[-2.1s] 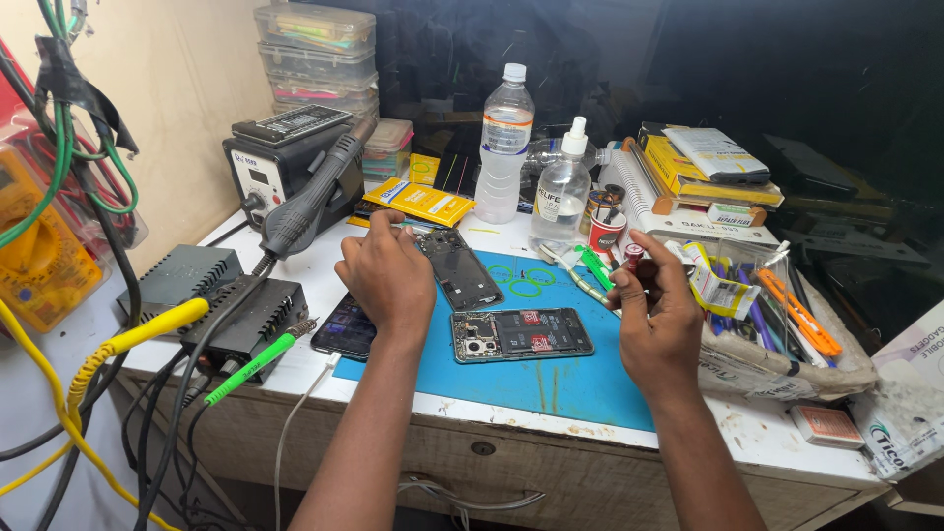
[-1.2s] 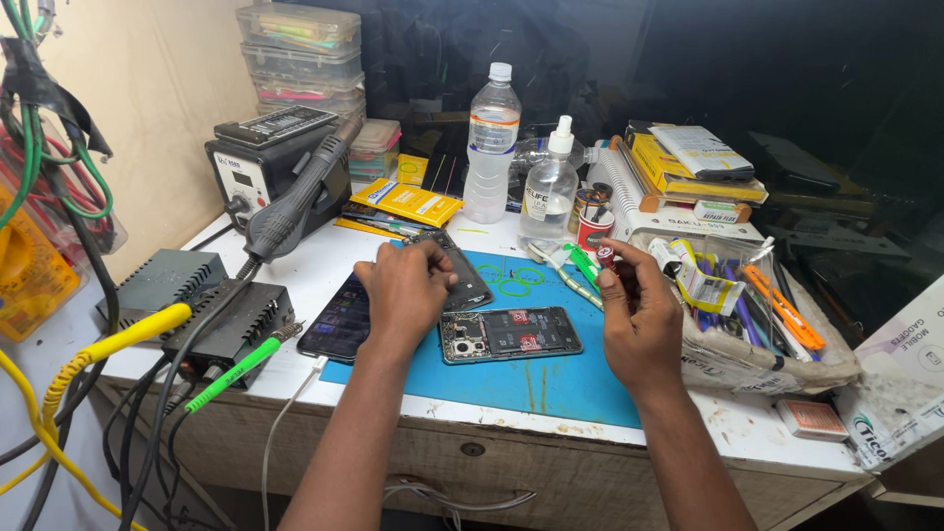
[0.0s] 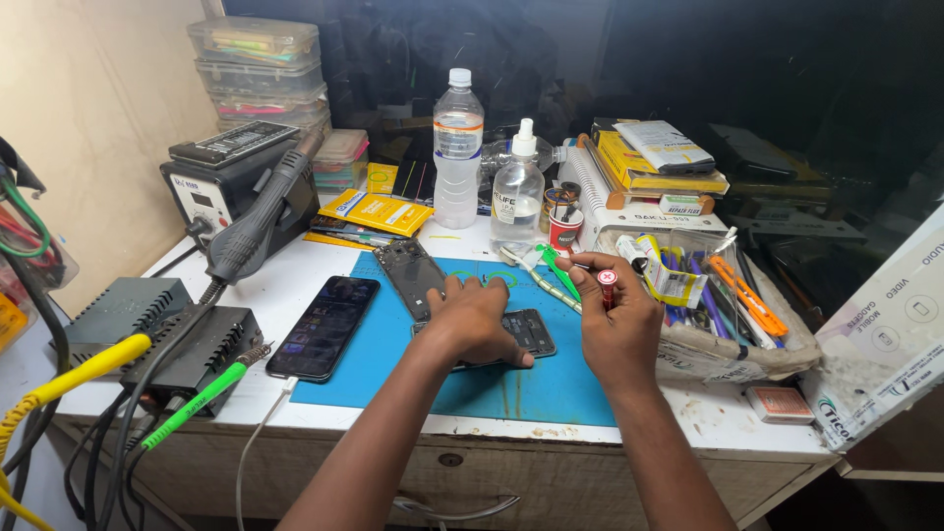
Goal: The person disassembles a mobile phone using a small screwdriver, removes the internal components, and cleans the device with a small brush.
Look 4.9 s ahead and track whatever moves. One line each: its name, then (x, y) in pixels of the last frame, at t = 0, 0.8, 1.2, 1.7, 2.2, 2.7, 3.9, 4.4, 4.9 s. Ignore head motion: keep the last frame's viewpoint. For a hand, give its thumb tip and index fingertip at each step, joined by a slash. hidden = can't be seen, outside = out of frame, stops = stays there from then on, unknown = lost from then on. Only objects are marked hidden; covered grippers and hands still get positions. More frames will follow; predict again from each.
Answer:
red precision screwdriver: (608, 286) (642, 290) (620, 297) (615, 292) (662, 268) (614, 277) (551, 323) (559, 325) (666, 231)
opened phone body: (509, 338) (513, 306) (510, 349) (498, 322) (509, 310) (507, 311) (477, 310) (474, 307) (495, 304)
small black SIM tray: (565, 255) (579, 259) (566, 264) (567, 256) (579, 235) (540, 267) hidden hidden hidden
left hand: (531, 370)/(502, 302) (517, 290)/(507, 283) (527, 355)/(513, 339) (500, 307)/(498, 302) (519, 294)/(509, 286) (516, 297)/(507, 285) (494, 291)/(495, 279) (499, 290)/(495, 282) (540, 272)/(532, 250)
right hand: (575, 268)/(576, 259) (594, 266)/(600, 255) (575, 272)/(579, 261) (576, 272)/(578, 266) (593, 251)/(595, 231) (554, 279)/(546, 257) (526, 306)/(507, 269) (538, 301)/(510, 270) (634, 199)/(621, 216)

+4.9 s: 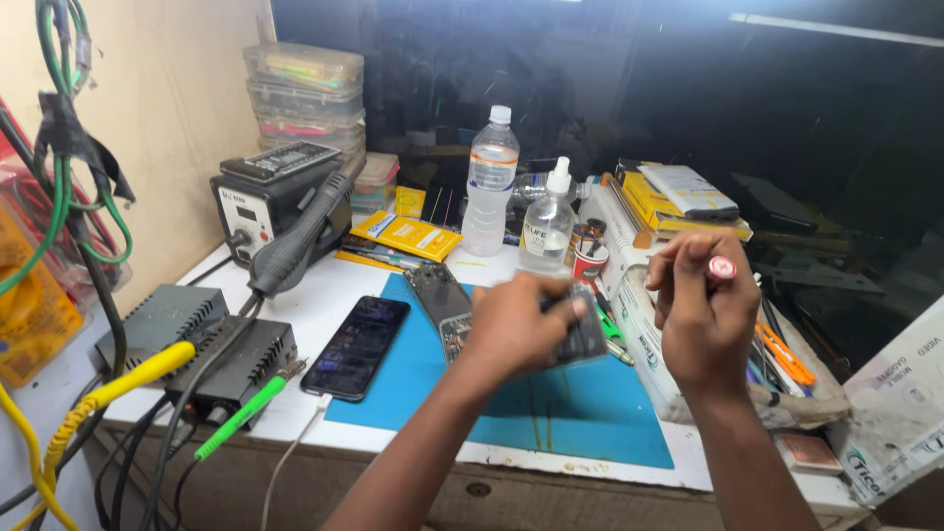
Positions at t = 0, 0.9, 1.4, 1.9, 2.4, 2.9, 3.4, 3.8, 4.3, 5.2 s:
red precision screwdriver: (718, 273) (560, 275) (521, 312) (526, 312) (528, 310) (528, 311) (527, 311) (527, 311) (528, 311) (565, 275)
opened phone body: (538, 330) (530, 365) stops
black inner cover plate: (438, 294) (438, 294) (462, 291) (471, 297) (472, 298) (472, 302) (472, 291) (470, 281) (466, 275) (481, 234)
left hand: (582, 302)/(572, 279) (459, 253)/(454, 251) (428, 272)/(409, 263) (432, 274)/(406, 267) (444, 282)/(403, 274) (445, 281)/(404, 274) (448, 260)/(421, 251) (436, 242)/(421, 239) (429, 226)/(414, 223) (446, 207)/(435, 204)
right hand: (688, 240)/(672, 255) (534, 271)/(540, 271) (492, 331)/(494, 313) (509, 323)/(505, 307) (515, 323)/(507, 307) (515, 322)/(523, 314) (514, 321)/(524, 314) (514, 325)/(507, 309) (514, 324)/(507, 307) (525, 272)/(531, 258)

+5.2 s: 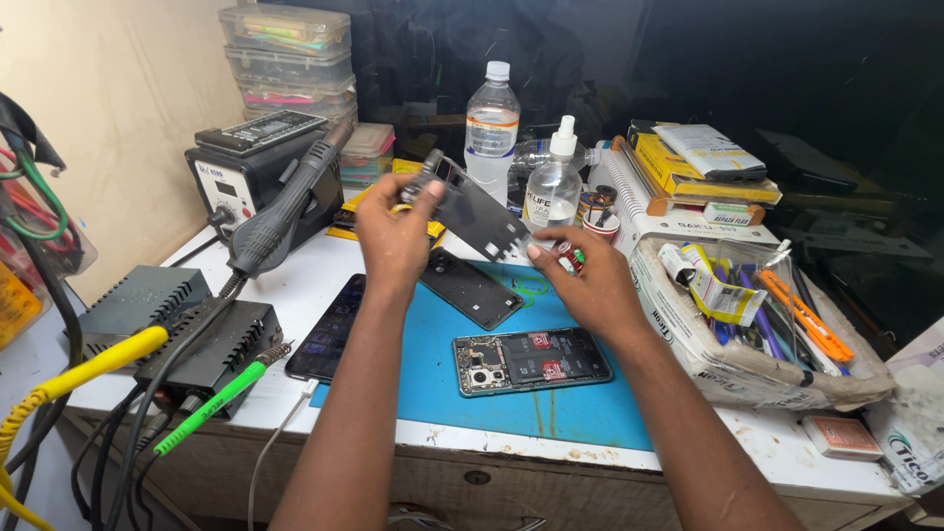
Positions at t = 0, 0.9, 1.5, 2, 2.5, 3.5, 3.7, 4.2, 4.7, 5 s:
red precision screwdriver: (574, 255) (585, 223) (590, 213) (656, 212) (661, 245) (641, 246) (621, 245) (651, 241) (646, 243) (636, 252)
black inner cover plate: (469, 209) (516, 226) (527, 245) (529, 249) (606, 346) (518, 247) (509, 257) (542, 243) (532, 241) (536, 249)
left hand: (440, 184)/(429, 181) (482, 206)/(474, 209) (517, 226)/(530, 221) (493, 261)/(522, 239) (536, 371)/(541, 324) (474, 242)/(503, 222) (476, 243)/(504, 233) (456, 226)/(505, 261) (481, 259)/(490, 279) (486, 266)/(499, 254)
right hand: (529, 253)/(537, 238) (570, 221)/(572, 211) (579, 219)/(577, 222) (634, 203)/(628, 193) (647, 205)/(640, 205) (623, 214)/(615, 230) (575, 231)/(603, 232) (588, 223)/(632, 226) (595, 219)/(644, 227) (587, 222)/(633, 231)

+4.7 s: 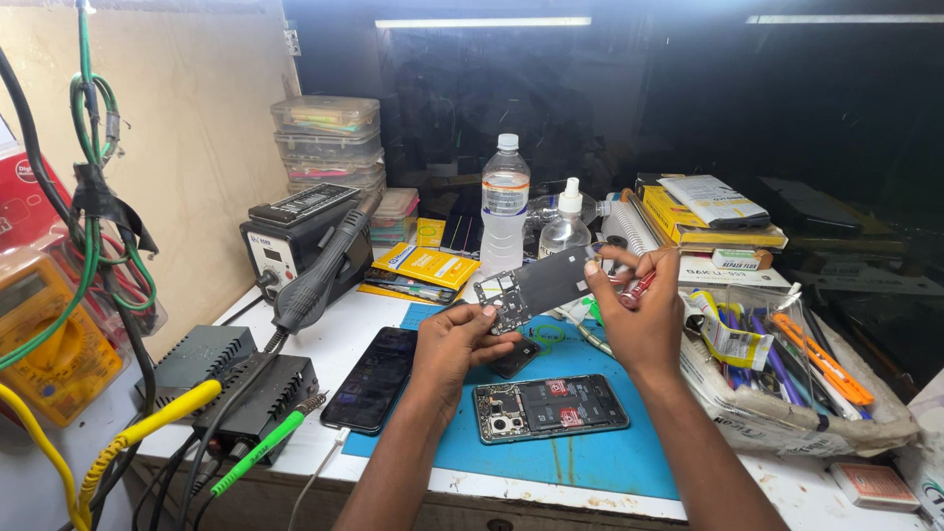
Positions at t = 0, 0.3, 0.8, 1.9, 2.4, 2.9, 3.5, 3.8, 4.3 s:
red precision screwdriver: (640, 288) (628, 297) (606, 311) (543, 364) (543, 367) (543, 365) (539, 367) (538, 369) (550, 356)
opened phone body: (550, 407) (550, 407) (550, 407) (514, 403) (511, 404) (508, 402) (508, 404) (507, 404) (518, 402)
black inner cover plate: (537, 289) (540, 297) (523, 313) (513, 400) (511, 399) (509, 400) (509, 400) (509, 402) (520, 402)
left hand: (492, 306)/(501, 324) (496, 313)/(508, 302) (502, 325)/(525, 302) (454, 294)/(454, 283) (452, 290)/(450, 282) (464, 406)/(465, 399) (471, 430)/(473, 414) (465, 427)/(470, 412) (474, 430)/(474, 410)
right hand: (593, 267)/(637, 273) (583, 271)/(624, 278) (549, 326)/(586, 310) (514, 431)/(538, 365) (510, 433)/(537, 366) (507, 431)/(533, 359) (502, 431)/(530, 362) (501, 433)/(527, 363) (506, 396)/(541, 352)

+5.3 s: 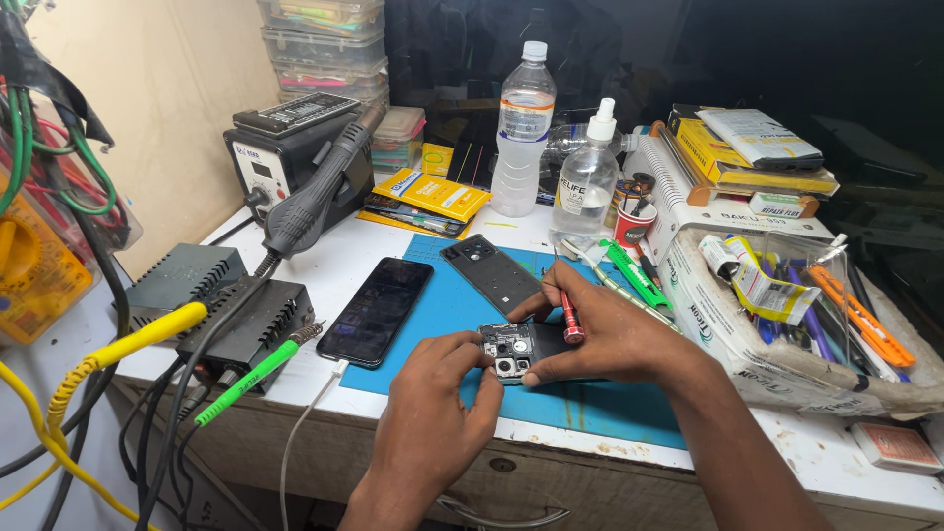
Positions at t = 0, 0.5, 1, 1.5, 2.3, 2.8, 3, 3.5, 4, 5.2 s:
red precision screwdriver: (568, 314) (572, 314) (567, 318) (567, 322) (626, 274) (623, 276) (615, 282) (611, 281) (617, 284) (641, 259)
opened phone body: (546, 353) (547, 354) (544, 356) (545, 357) (579, 311) (578, 316) (572, 317) (574, 314) (577, 316) (563, 287)
black inner cover plate: (535, 350) (537, 351) (533, 353) (534, 354) (571, 312) (571, 317) (565, 318) (568, 312) (569, 315) (562, 276)
left hand: (491, 375)/(484, 368) (488, 376)/(486, 368) (518, 390)/(480, 327) (501, 392)/(484, 320) (555, 286)/(549, 272) (547, 284)/(550, 284) (542, 287)/(548, 288) (536, 276)/(544, 279) (529, 269)/(547, 279) (528, 256)/(536, 257)
right hand: (529, 383)/(557, 308) (529, 379)/(557, 309) (530, 382)/(559, 313) (531, 393)/(561, 316) (564, 294)/(610, 266) (562, 286)/(609, 269) (556, 290)/(600, 272) (572, 266)/(603, 262) (565, 287)/(607, 270) (591, 253)/(629, 249)

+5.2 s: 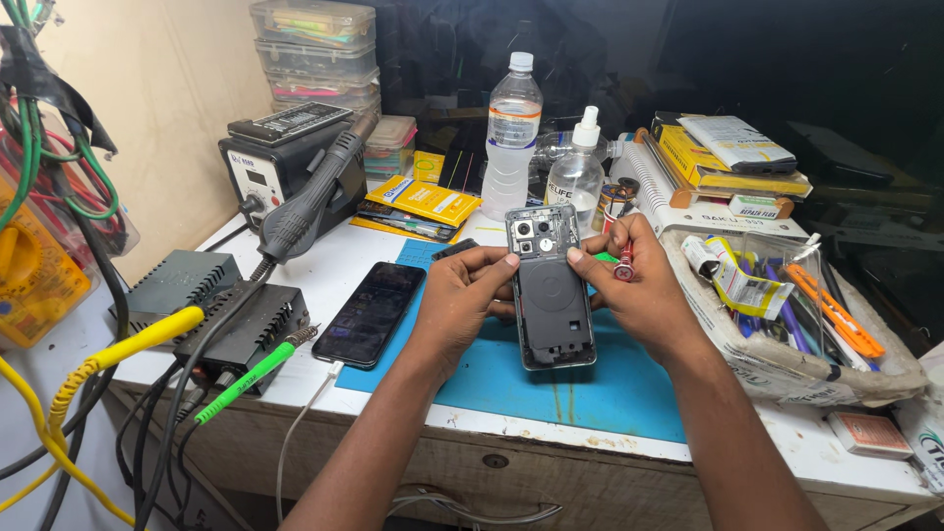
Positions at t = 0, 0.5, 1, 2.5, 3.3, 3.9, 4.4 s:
opened phone body: (550, 288) (533, 300) stops
black inner cover plate: (549, 277) (534, 291) (532, 295) stops
left hand: (516, 258)/(524, 259) (509, 260)/(517, 260) (504, 250)/(515, 250) (534, 274)/(539, 247) stops
right hand: (576, 254)/(613, 250) (562, 266)/(599, 257) (557, 268)/(596, 257) (578, 245)/(615, 246) stops

